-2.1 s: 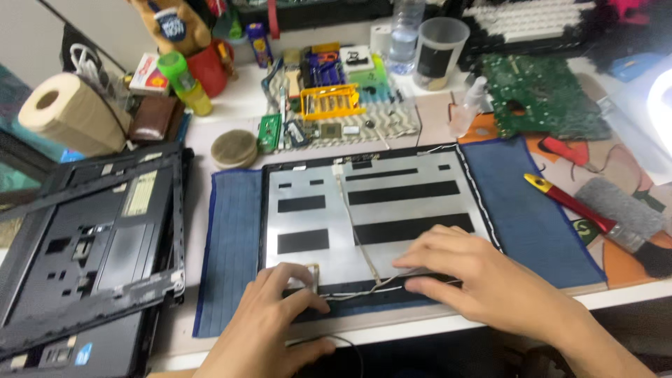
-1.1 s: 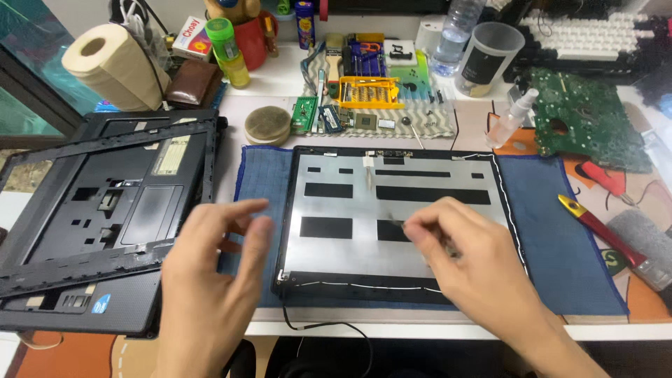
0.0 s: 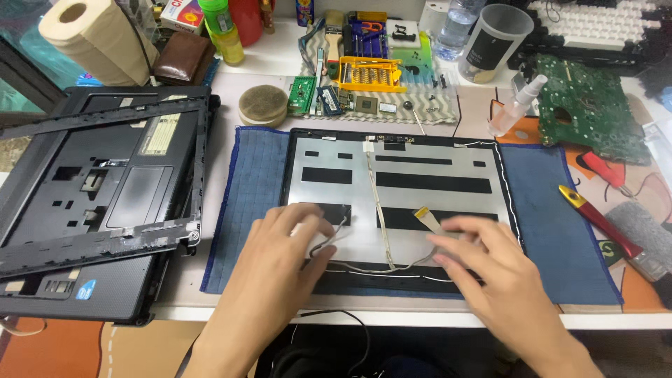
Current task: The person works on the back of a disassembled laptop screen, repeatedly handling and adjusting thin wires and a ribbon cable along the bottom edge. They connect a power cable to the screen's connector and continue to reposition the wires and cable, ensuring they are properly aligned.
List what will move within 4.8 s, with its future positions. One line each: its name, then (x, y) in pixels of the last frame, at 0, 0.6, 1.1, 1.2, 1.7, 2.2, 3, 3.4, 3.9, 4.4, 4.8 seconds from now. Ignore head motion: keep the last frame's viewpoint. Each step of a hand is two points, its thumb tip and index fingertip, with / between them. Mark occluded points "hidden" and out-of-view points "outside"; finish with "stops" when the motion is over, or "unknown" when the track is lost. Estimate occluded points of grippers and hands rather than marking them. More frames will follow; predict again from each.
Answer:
grey branched display cable with yellow-tipped ribbon connector: (391, 269) (361, 266) (368, 262) (368, 262) (367, 260) (369, 264) (372, 259) (371, 265) (375, 251) stops
left hand: (330, 251)/(329, 237) (292, 249)/(301, 207) (298, 252)/(310, 222) (299, 254)/(311, 222) (364, 276)/(361, 263) (373, 263)/(363, 251) (380, 280)/(373, 256) (377, 281)/(373, 257) (393, 277)/(381, 243) (367, 251)/(369, 236) (369, 257)/(370, 249)
right hand: (442, 258)/(429, 238) (406, 279)/(396, 269) (417, 278)/(407, 267) (417, 276)/(406, 267) (404, 278)/(385, 266) (418, 303)/(389, 278) (423, 278)/(404, 265) (443, 299)/(422, 285) (448, 276)/(420, 262) (424, 250)/(405, 232) (395, 227)/(376, 193)

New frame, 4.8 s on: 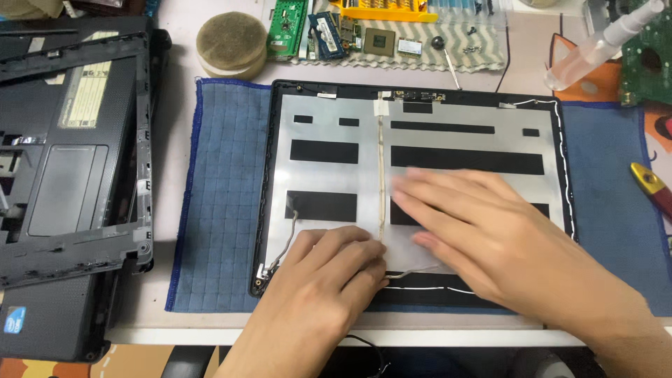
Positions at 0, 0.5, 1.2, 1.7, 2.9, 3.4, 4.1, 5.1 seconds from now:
grey branched display cable with yellow-tipped ribbon connector: (385, 273) (379, 274) (379, 280) stops
left hand: (379, 284)/(380, 270) (383, 281)/(366, 279) (353, 296)/(360, 280) (358, 289)/(364, 286) (368, 295)/(360, 292) (364, 297)/(359, 288) (377, 303)/(384, 287) (383, 309)/(392, 282)
right hand: (417, 244)/(391, 194) (402, 285)/(377, 246) (404, 304)/(375, 263) (410, 303)/(383, 270) (405, 293)/(392, 277) (406, 300)/(398, 282) (446, 288)/(414, 278) (444, 303)/(412, 278)

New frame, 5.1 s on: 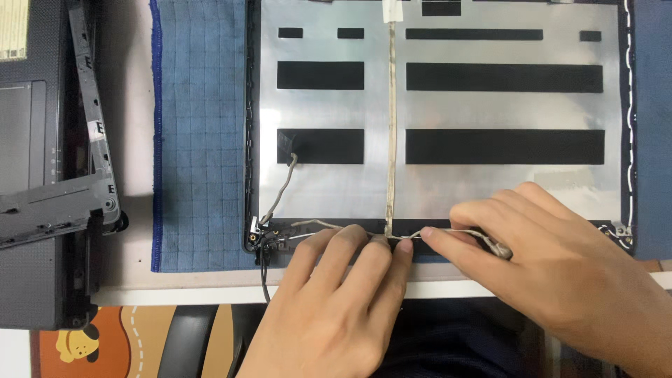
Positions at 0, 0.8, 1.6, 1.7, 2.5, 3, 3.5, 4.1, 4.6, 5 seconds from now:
left hand: (395, 267)/(405, 235) (390, 277)/(402, 242) (412, 275)/(421, 237) (411, 276)/(420, 237) (447, 268)/(449, 230) (476, 283)/(462, 232) (482, 282)/(476, 231) (479, 263)/(488, 229) (482, 264)/(487, 229) (491, 261)/(498, 235)
right hand: (468, 256)/(429, 228) (484, 254)/(462, 237) (499, 256)/(473, 247) (498, 249)/(475, 240) (555, 222)/(466, 224) (527, 237)/(491, 223) (526, 263)/(492, 242) (505, 255)/(505, 249) (514, 238)/(514, 235) (512, 241)/(512, 233)

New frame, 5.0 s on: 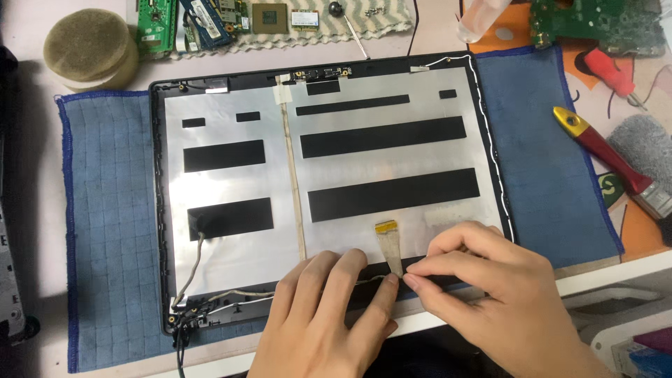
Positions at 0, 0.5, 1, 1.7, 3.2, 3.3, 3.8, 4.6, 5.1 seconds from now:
grey branched display cable with yellow-tipped ribbon connector: (307, 286) (305, 291) (294, 305) (297, 303) (290, 297) (287, 296) (288, 296) (292, 293) (284, 291)
left hand: (392, 303)/(391, 279) (383, 310)/(387, 286) (237, 333)/(229, 334) (258, 304)/(270, 304) (230, 321)/(225, 309) (234, 319)/(231, 302) (241, 320)/(221, 326) (233, 306)/(211, 328) (212, 303)/(213, 325)
right hand: (414, 279)/(411, 272) (441, 284)/(443, 282) (370, 306)/(363, 300) (344, 324)/(323, 304) (327, 320)/(297, 301) (316, 315)/(295, 301) (314, 312)/(294, 299) (329, 304)/(298, 298) (307, 330)/(281, 295)

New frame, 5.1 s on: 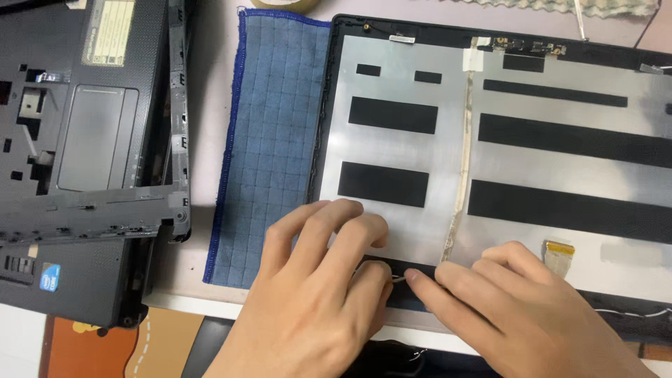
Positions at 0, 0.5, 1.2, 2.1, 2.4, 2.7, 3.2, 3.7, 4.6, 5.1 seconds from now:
grey branched display cable with yellow-tipped ribbon connector: (441, 277) (437, 277) (429, 282) (432, 276) (430, 278) (430, 277) (431, 275) (426, 282) (438, 282) (440, 279)
left hand: (376, 266)/(366, 287) (341, 294)/(311, 266) (311, 256)/(307, 259) (324, 302)/(305, 301) (316, 282)/(301, 279) (312, 270)/(300, 274) (325, 246)/(302, 247) (339, 239)/(325, 239) (338, 217)/(339, 202) (333, 209)/(332, 202)
right hand: (449, 324)/(414, 274) (428, 321)/(405, 276) (404, 353)/(383, 279) (412, 322)/(379, 277) (409, 317)/(378, 279) (412, 314)/(384, 279) (435, 321)/(396, 280) (460, 296)/(447, 273) (496, 270)/(488, 258) (567, 267)/(553, 256)

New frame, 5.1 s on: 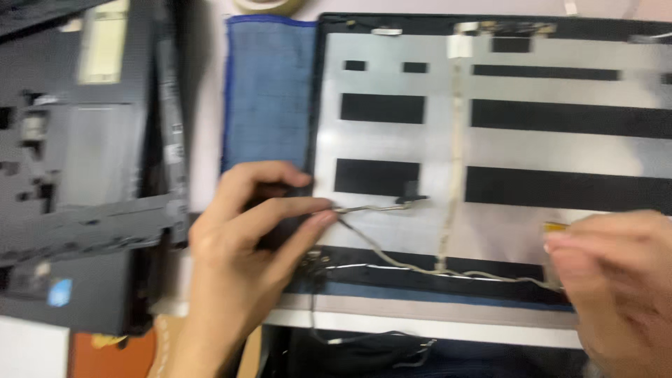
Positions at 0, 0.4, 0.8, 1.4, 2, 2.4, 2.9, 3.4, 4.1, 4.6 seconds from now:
left hand: (327, 211)/(326, 204) (335, 215)/(326, 212) (334, 213)/(328, 214) (333, 212)/(329, 214) (335, 211)/(329, 214) (335, 211)/(329, 214) (335, 211)/(330, 211) (335, 210)/(330, 213) (343, 233)/(337, 230) (352, 264)/(345, 272)
right hand: (569, 250)/(554, 241) (627, 230)/(605, 242) (604, 229)/(588, 240) (579, 230)/(567, 238) (572, 229)/(560, 234) (570, 229)/(558, 235) (567, 232)/(552, 232) (565, 233)/(552, 232) (559, 237)/(546, 232) (572, 235)/(556, 233)

